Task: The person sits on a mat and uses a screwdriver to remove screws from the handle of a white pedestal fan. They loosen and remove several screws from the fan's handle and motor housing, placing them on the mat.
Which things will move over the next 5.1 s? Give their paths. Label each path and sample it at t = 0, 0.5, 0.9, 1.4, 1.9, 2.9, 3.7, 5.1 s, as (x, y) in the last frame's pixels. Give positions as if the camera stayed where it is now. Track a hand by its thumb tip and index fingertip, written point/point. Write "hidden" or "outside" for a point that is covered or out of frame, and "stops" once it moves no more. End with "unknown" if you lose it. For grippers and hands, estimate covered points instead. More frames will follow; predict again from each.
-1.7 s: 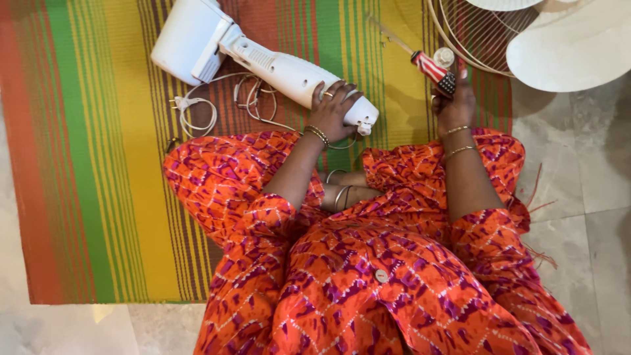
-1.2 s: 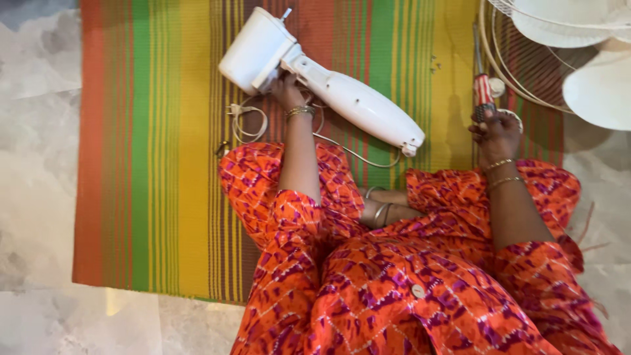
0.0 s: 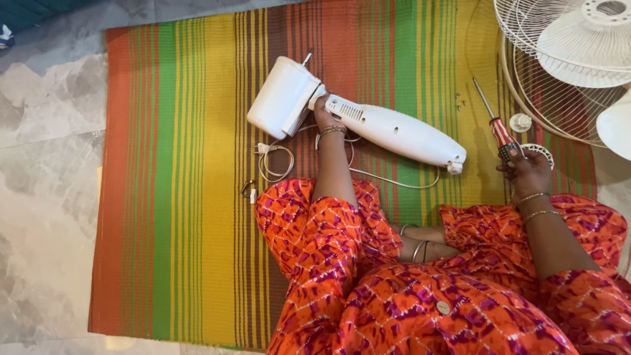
white fan body with motor housing: (353, 115) (344, 110) (342, 111) (355, 103) stops
screwdriver with stars-and-stripes handle: (496, 122) (503, 125) (504, 118) (498, 133) (497, 141) (496, 137) (507, 132) (491, 137)
left hand: (325, 93)/(328, 92) (307, 98)/(308, 95) (307, 101)/(312, 98) (434, 128)/(425, 78) (444, 121)/(451, 84) stops
right hand: (511, 150)/(522, 150) (519, 153)/(527, 152) (528, 146)/(531, 149) (528, 161)/(515, 161) (527, 166)/(511, 171) (525, 163)/(508, 168) (510, 165)/(536, 148) (491, 176)/(492, 161)

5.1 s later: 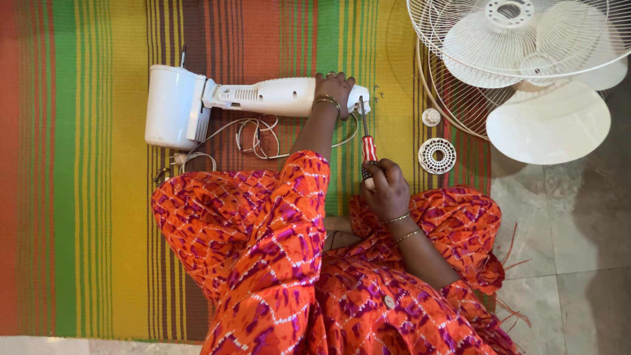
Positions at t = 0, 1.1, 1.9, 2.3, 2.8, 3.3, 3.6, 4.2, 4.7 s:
right hand: (368, 178)/(367, 164) (384, 153)/(391, 150) (356, 159)/(379, 161) (375, 148)/(374, 160) (361, 172)/(377, 164) (383, 158)/(371, 159) (367, 174)/(365, 158) (370, 162)/(365, 168) (349, 176)/(367, 164)

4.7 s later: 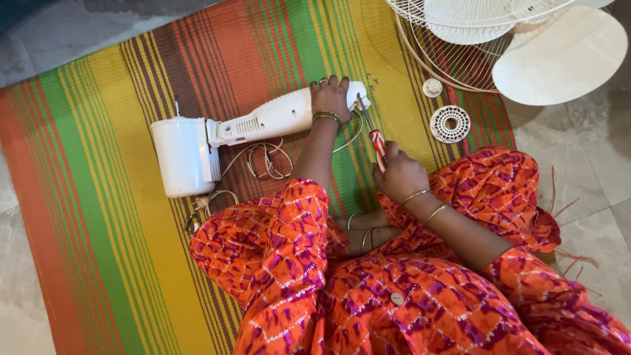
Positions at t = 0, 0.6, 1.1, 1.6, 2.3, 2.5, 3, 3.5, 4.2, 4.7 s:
white fan body with motor housing: (253, 125) (256, 124) (254, 124) (255, 123) (257, 123) (256, 123) (257, 129) (264, 140) stops
screwdriver with stars-and-stripes handle: (375, 133) (377, 132) (375, 130) (374, 130) (401, 127) (419, 104) (400, 88) (396, 87) stops
left hand: (348, 112)/(343, 82) (347, 115)/(343, 86) (346, 114)/(342, 86) (347, 112)/(343, 84) (353, 115)/(344, 83) (353, 115)/(344, 83) (353, 114)/(349, 77) (402, 88)/(387, 55) outside outside
right hand: (375, 165)/(388, 148) (383, 166)/(392, 151) (372, 176)/(390, 140) (378, 151)/(385, 148) (425, 151)/(413, 158) (422, 128)/(424, 133) (402, 122)/(418, 102) (397, 122)/(424, 98) (401, 118)/(423, 89) (403, 113)/(422, 90)

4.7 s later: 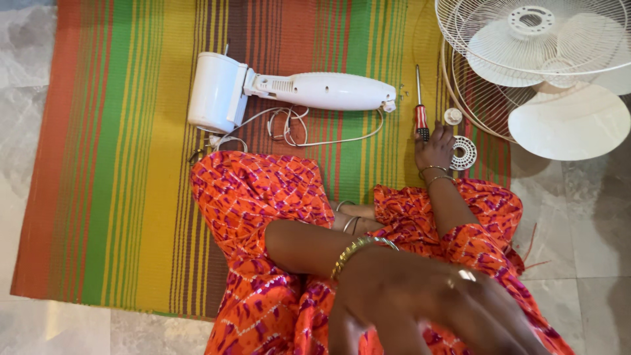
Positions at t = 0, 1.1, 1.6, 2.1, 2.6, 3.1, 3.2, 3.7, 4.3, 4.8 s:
white fan body with motor housing: (288, 89) (286, 94) (281, 92) (277, 94) (279, 103) (286, 109) (288, 109) (285, 107) (284, 106) (287, 101)
left hand: outside (240, 82)/(247, 77) (238, 79)/(243, 67) (239, 78)/(245, 70) (247, 77)/(252, 79) (247, 79)/(251, 81) (248, 78)/(252, 81) (248, 76)/(251, 76) (247, 75)/(251, 77) (246, 71)/(251, 75)
right hand: (416, 136)/(440, 122) (354, 122)/(361, 74) (354, 125)/(361, 84) (341, 141)/(351, 100) (343, 153)/(349, 120) (348, 159)/(354, 123) (349, 160)/(359, 121) (368, 162)/(380, 134) (367, 163)/(379, 135) (374, 147)/(393, 114)

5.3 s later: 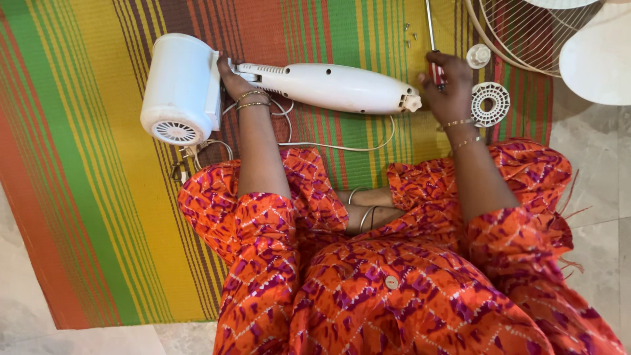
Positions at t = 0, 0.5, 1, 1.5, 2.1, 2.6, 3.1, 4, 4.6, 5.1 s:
left hand: (218, 53)/(227, 54) (238, 62)/(241, 59) (222, 72)/(225, 64) (224, 63)/(229, 62) (226, 78)/(234, 72) (284, 85)/(278, 79) (311, 80)/(299, 76) (304, 77)/(293, 74) stops
right hand: (420, 76)/(429, 58) (405, 42)/(408, 42) (373, 74)/(381, 69) (369, 77)/(374, 73) (376, 66)/(382, 61) (380, 61)/(386, 56) (380, 61)/(387, 57) (340, 75)/(343, 70) (345, 75)/(341, 67) (346, 78)/(343, 69)

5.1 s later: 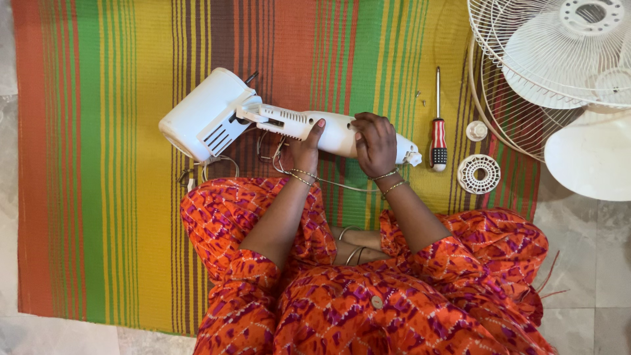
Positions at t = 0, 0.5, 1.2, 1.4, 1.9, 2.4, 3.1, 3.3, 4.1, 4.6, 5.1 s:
screwdriver with stars-and-stripes handle: (438, 120) (438, 120) (442, 113) (402, 137) (372, 157) (367, 147) (365, 137) (366, 135) (365, 139) (360, 136) (362, 134)
right hand: (359, 134)/(357, 126) (404, 133)/(405, 117) (447, 151)/(467, 142) (424, 175)/(439, 160) (383, 179)/(395, 168) (372, 165)/(387, 155) (368, 142)/(392, 126) (368, 150)/(374, 132) (364, 164)/(379, 144) (360, 161)/(370, 137) (368, 153)/(377, 129)

